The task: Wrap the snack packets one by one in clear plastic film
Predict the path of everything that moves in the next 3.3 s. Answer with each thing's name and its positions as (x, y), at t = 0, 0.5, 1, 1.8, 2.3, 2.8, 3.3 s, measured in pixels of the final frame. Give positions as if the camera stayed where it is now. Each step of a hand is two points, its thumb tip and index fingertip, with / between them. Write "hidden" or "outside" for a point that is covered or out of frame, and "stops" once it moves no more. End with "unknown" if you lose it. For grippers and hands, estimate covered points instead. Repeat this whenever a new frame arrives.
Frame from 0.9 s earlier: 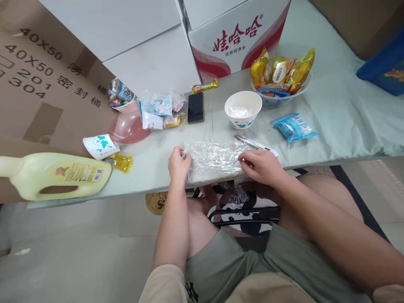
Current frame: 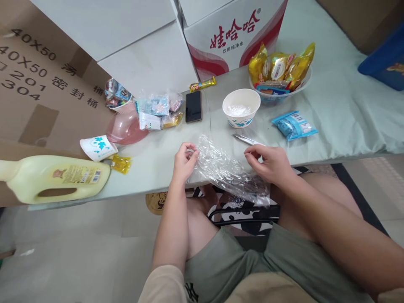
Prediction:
clear plastic film sheet: (226, 171) (227, 176) (222, 177) (223, 157) stops
left hand: (198, 152)/(194, 150) (221, 162)/(211, 156) (215, 162)/(205, 155) (218, 151)/(212, 147) (219, 152)/(215, 149) (216, 154)/(213, 152) (211, 161)/(207, 161)
right hand: (246, 157)/(244, 159) (231, 172)/(226, 150) (231, 173)/(228, 172) (232, 159)/(227, 155) (236, 159)/(225, 150) (234, 155)/(225, 153) (235, 156)/(232, 162)

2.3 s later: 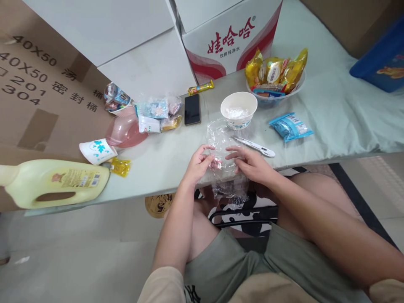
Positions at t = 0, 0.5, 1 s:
left hand: (218, 154)/(214, 151) (215, 155)/(212, 154) (210, 163)/(207, 163)
right hand: (234, 160)/(224, 151) (233, 157)/(224, 155) (234, 157)/(231, 164)

